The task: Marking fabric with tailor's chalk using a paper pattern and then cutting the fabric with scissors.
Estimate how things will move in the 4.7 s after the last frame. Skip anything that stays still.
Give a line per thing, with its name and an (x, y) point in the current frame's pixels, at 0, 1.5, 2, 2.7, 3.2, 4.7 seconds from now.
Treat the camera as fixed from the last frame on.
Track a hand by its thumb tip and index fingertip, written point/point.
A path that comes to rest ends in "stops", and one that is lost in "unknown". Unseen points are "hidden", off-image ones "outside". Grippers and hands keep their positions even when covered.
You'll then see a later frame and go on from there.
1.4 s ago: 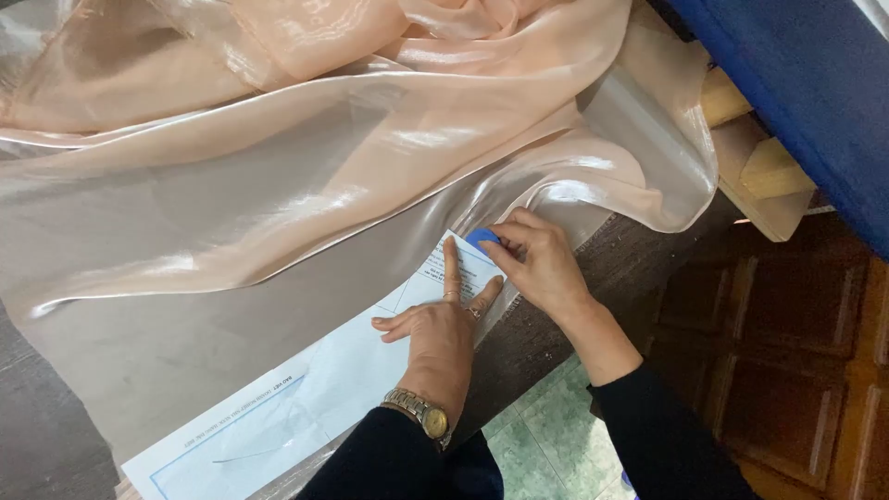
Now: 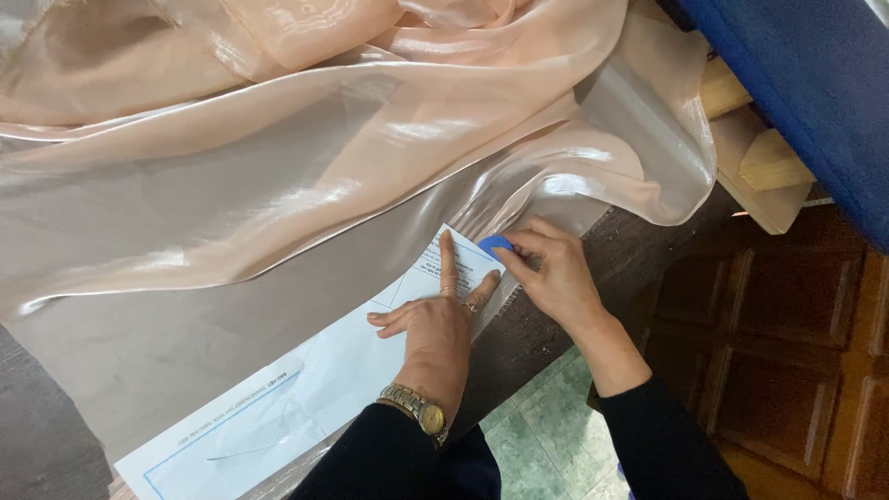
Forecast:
blue tailor's chalk: (495, 246) (520, 260) (513, 260) (522, 262) (517, 264) (539, 273)
right hand: (495, 251)/(492, 239) (526, 269)/(520, 261) (516, 267)/(512, 258) (524, 267)/(523, 260) (521, 273)/(518, 263) (546, 277)/(544, 279)

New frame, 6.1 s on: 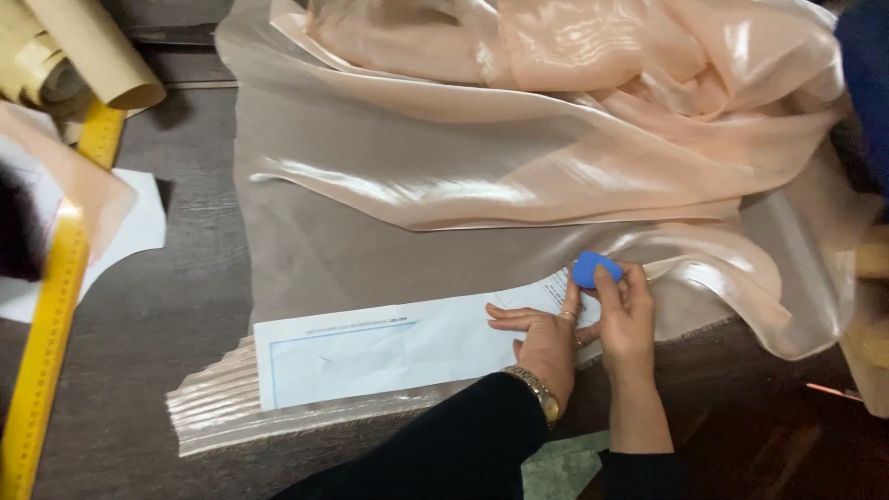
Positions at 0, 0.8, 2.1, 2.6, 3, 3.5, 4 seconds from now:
left hand: (513, 336)/(590, 313) (287, 363)/(248, 324) (271, 368)/(279, 373) (284, 375)/(280, 374) (287, 373)/(281, 375) (284, 371)/(280, 373) (295, 370)/(284, 373)

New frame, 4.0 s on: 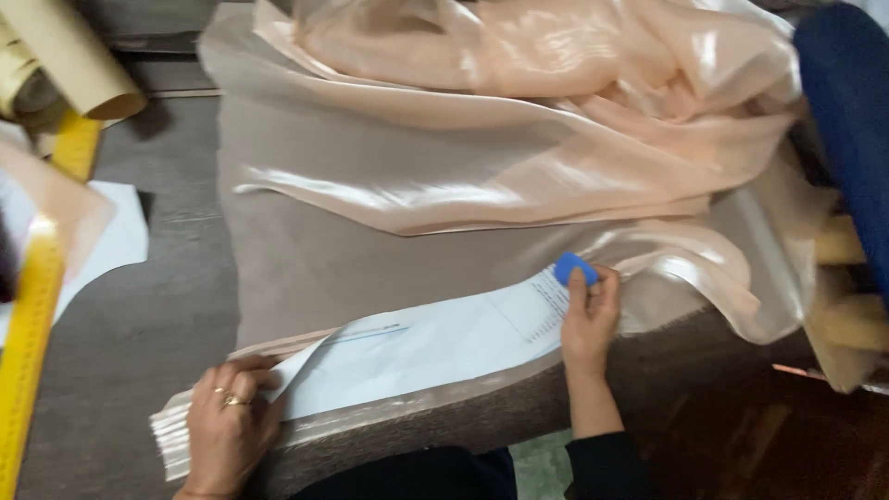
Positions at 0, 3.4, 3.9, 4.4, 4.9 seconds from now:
blue tailor's chalk: (575, 271) (644, 328) (590, 284) (588, 284) (576, 283)
curved white paper pattern: (431, 344) (112, 315) (132, 342) stops
left hand: (282, 383)/(271, 386) (91, 372)/(75, 336) (309, 405)/(294, 342) (305, 401)/(293, 337) (327, 393)/(320, 331)
right hand: (579, 275)/(583, 276) (641, 326)/(640, 321) (587, 284)/(589, 275) (585, 283)/(587, 273) (570, 281)/(572, 274)

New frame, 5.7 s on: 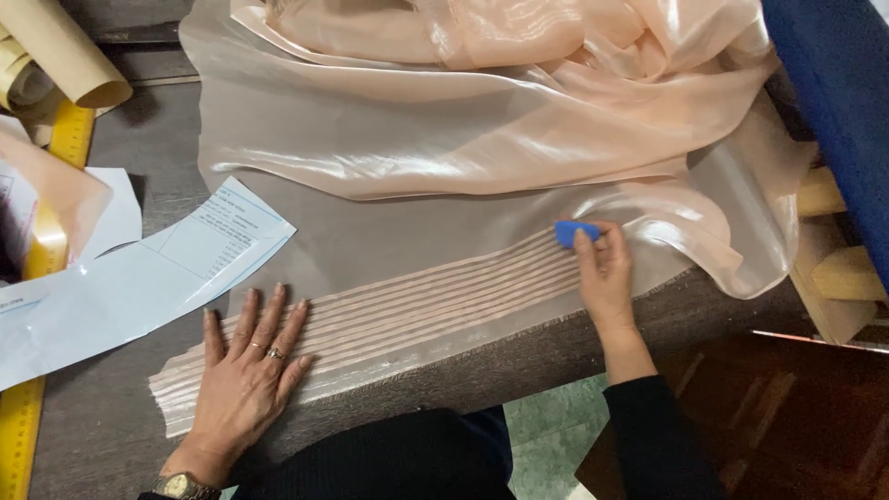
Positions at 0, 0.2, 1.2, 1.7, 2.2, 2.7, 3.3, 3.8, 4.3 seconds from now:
blue tailor's chalk: (575, 233) (606, 238) (255, 251) (122, 269) stops
left hand: (312, 360)/(305, 301) (334, 354)/(330, 297) (247, 259)/(247, 255) (108, 268)/(101, 265) (112, 270)/(94, 263) (308, 376)/(296, 314) (307, 377)/(301, 316) (307, 377)/(300, 316) (402, 319)/(414, 279)
right hand: (579, 236)/(582, 231) (609, 240)/(613, 237) (561, 263)/(557, 233) (555, 261)/(545, 225) (555, 260)/(542, 226) (554, 259)/(541, 225) (553, 257)/(539, 226) stops

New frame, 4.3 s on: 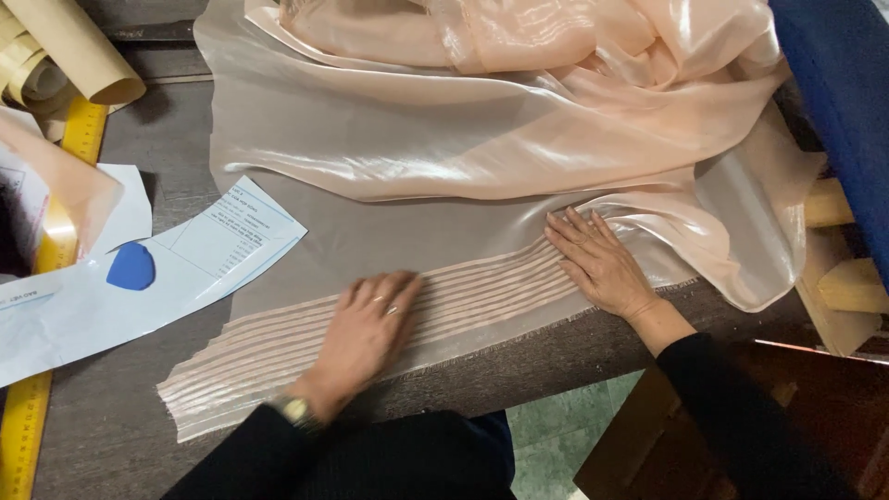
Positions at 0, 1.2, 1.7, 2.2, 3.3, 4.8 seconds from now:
left hand: (408, 322)/(421, 282) (407, 333)/(402, 280) (372, 343)/(368, 302) (348, 331)/(368, 307) (348, 340)/(372, 320) (355, 341)/(371, 321)
right hand: (558, 262)/(541, 232) (558, 262)/(541, 231) (561, 261)/(547, 229) (561, 260)/(546, 230) (559, 258)/(543, 229) (565, 247)/(550, 210)

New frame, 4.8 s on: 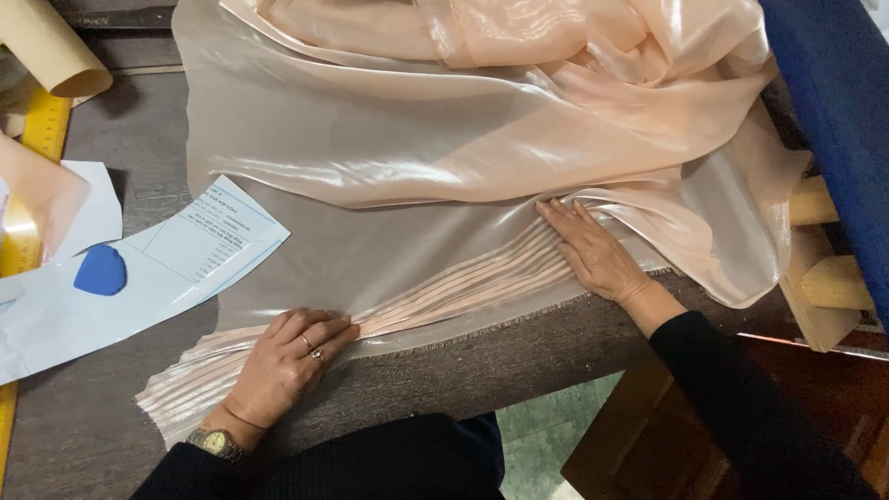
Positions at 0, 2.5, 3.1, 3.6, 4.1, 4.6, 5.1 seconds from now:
sheer peach pleated fabric: (461, 156) (471, 153) (469, 152) (465, 150) (467, 150) (476, 160) (500, 145)
right hand: (557, 246)/(542, 208) (561, 240)/(539, 211) (560, 239)/(539, 210) (559, 240)/(539, 209) (588, 248)/(572, 217) (601, 257)/(598, 218) (580, 289)/(585, 248)

